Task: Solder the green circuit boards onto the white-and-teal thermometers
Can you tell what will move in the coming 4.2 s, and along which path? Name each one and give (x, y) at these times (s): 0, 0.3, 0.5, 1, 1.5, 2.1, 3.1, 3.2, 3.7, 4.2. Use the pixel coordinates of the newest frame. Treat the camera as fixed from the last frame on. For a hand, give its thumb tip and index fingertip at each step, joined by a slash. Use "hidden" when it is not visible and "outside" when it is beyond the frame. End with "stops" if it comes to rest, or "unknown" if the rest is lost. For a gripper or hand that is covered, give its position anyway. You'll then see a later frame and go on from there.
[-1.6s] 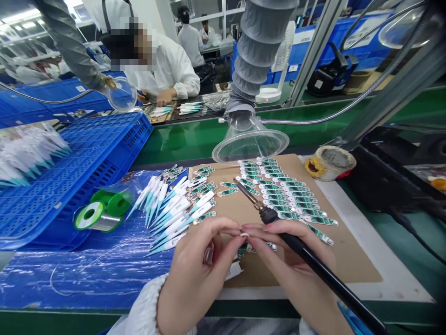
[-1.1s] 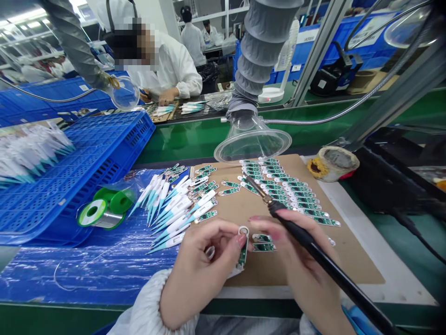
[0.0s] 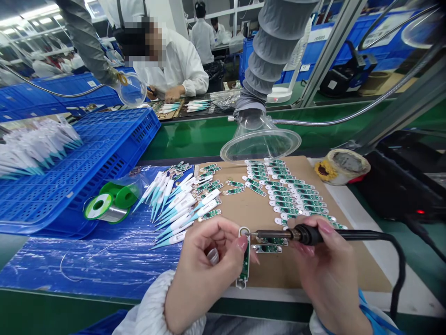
black soldering iron: (307, 234) (318, 233) (316, 233) (329, 225) (315, 235) (324, 224) (310, 231) (313, 228) (335, 226) (344, 216)
green circuit board: (243, 259) (232, 252) (231, 252) (233, 251) (266, 235) (258, 223) (252, 208) (253, 207) hidden hidden
white-and-teal thermometer: (213, 255) (214, 258) (214, 257) (216, 253) (218, 250) (221, 246) (221, 246) (221, 246) hidden hidden
white-and-teal thermometer: (226, 259) (226, 259) (226, 259) (226, 259) (226, 259) (226, 259) (226, 259) (226, 259) (226, 259) (244, 251)
left hand: (251, 233)/(246, 247) (252, 242)/(248, 252) (252, 248)/(249, 255) (251, 243)/(254, 251) (252, 231)/(264, 237) (241, 234)/(246, 244) (243, 227)/(251, 253) (244, 227)/(252, 252) (166, 168)/(164, 172) (250, 249)/(250, 243)
right hand: (315, 216)/(307, 227) (327, 214)/(319, 233) (322, 213)/(314, 232) (343, 206)/(326, 221) (283, 234)/(296, 227) (304, 221)/(311, 205) (316, 215)/(306, 223) (321, 212)/(311, 222) (341, 214)/(335, 224) (379, 211)/(335, 201)

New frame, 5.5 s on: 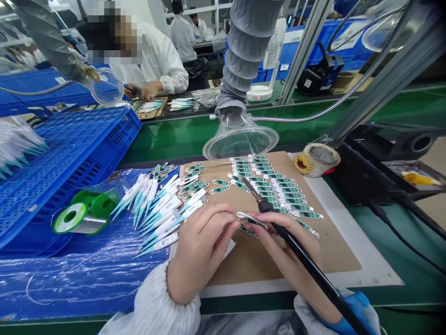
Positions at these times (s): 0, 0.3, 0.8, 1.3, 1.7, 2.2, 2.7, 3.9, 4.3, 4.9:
black soldering iron: (282, 233) (272, 242) (267, 243) (270, 238) (270, 237) (282, 229) (283, 232) (295, 231) (302, 225) (297, 226)
green circuit board: (251, 221) (238, 223) (237, 228) (237, 226) (238, 226) (235, 236) (240, 244) (231, 257) (232, 257) (216, 250)
white-and-teal thermometer: hidden hidden hidden hidden hidden hidden (213, 250) (197, 254) (199, 253) hidden
white-and-teal thermometer: (229, 248) (216, 262) stops
left hand: (233, 223)/(240, 221) (227, 222)/(229, 224) (229, 227)/(234, 227) (229, 225)/(235, 223) (232, 222)/(234, 221) (226, 226)/(238, 224) (239, 236)/(243, 233) (233, 231)/(236, 247) (235, 232)/(235, 249) (235, 239)/(237, 254)
right hand: (257, 228)/(257, 220) (251, 238)/(246, 233) (247, 241)/(243, 239) (248, 236)/(247, 234) (246, 236)/(247, 234) (251, 234)/(259, 224) (249, 236)/(261, 226) (303, 211)/(291, 222) (308, 207)/(300, 221) (305, 207)/(296, 221)

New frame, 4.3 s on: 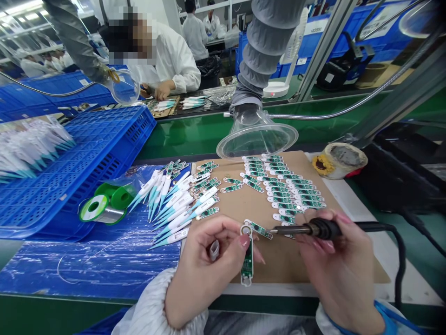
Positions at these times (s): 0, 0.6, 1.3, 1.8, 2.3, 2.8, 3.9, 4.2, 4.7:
black soldering iron: (324, 229) (319, 230) (324, 225) (324, 226) (327, 223) (313, 226) (339, 220) (340, 213) (293, 230)
green circuit board: (247, 256) (230, 248) (268, 232) (270, 228) (239, 199) (248, 204) hidden hidden hidden
white-and-teal thermometer: (215, 249) hidden hidden hidden hidden (220, 242) hidden hidden hidden
white-and-teal thermometer: (230, 260) (230, 260) (230, 260) (230, 260) (230, 260) (230, 260) (230, 260) (236, 241) (259, 248)
left hand: (252, 231)/(251, 248) (251, 238)/(253, 254) (257, 232)/(269, 232) (241, 239)/(256, 226) (238, 215)/(241, 232) (243, 223)/(248, 243) (165, 172)/(162, 172) (244, 233)/(237, 228) (261, 230)/(255, 236)
right hand: (333, 211)/(322, 225) (329, 210)/(317, 224) (313, 226)/(309, 216) (279, 231)/(301, 215) (347, 209)/(318, 208) (322, 210)/(305, 215) (342, 208)/(339, 213) (371, 205)/(332, 200) (273, 223)/(265, 211)

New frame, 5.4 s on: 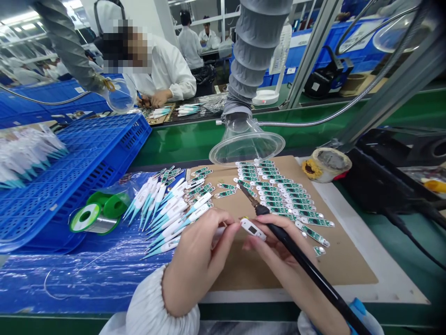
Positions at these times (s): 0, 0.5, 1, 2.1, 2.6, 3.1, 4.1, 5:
black soldering iron: (279, 233) (279, 237) (280, 241) (281, 245) (282, 247) (289, 241) (310, 232) (314, 228)
green circuit board: (253, 230) (248, 233) (249, 239) (247, 236) (248, 233) (250, 249) (233, 249) (236, 256)
white-and-teal thermometer: (229, 242) (215, 235) hidden (232, 242) (223, 247) (214, 253) (207, 254) (210, 256)
left hand: (230, 226)/(235, 230) (234, 229)/(242, 211) (240, 235)/(240, 242) (236, 230)/(242, 230) (232, 223)/(231, 213) (238, 237)/(231, 228) (237, 226)/(235, 239) (242, 233)/(240, 249)
right hand: (252, 239)/(257, 220) (259, 235)/(257, 225) (262, 238)/(258, 227) (260, 237)/(258, 236) (265, 240)/(263, 235) (256, 245)/(264, 234) (332, 220)/(305, 218) (317, 213)/(309, 226)

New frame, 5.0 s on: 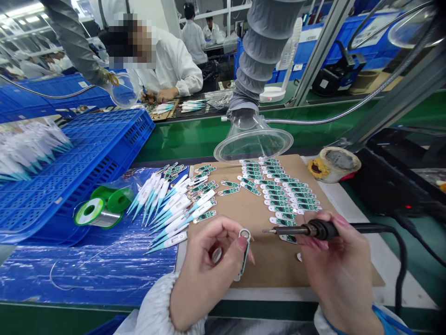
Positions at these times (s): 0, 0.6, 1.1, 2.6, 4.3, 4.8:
black soldering iron: (322, 229) (312, 232) (308, 231) (313, 233) hidden hidden
green circuit board: (242, 255) (231, 251) (265, 237) (250, 212) hidden hidden
left hand: (248, 232)/(245, 248) (250, 245)/(249, 254) (251, 231)/(264, 234) (246, 230)/(251, 247) (121, 206)/(120, 202) outside
right hand: (326, 213)/(317, 227) (314, 213)/(304, 227) (291, 233)/(294, 219) (326, 217)/(309, 223) unknown

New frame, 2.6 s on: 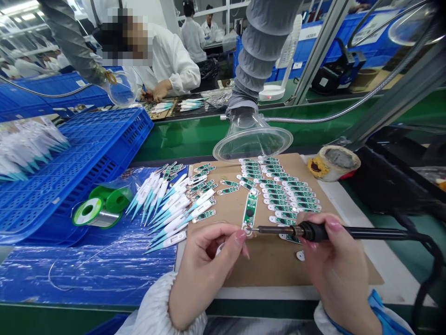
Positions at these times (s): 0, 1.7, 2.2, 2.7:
black soldering iron: (314, 232) hidden hidden (436, 241)
left hand: (246, 229)/(251, 247) (120, 205)/(118, 202) outside (205, 250)/(215, 239)

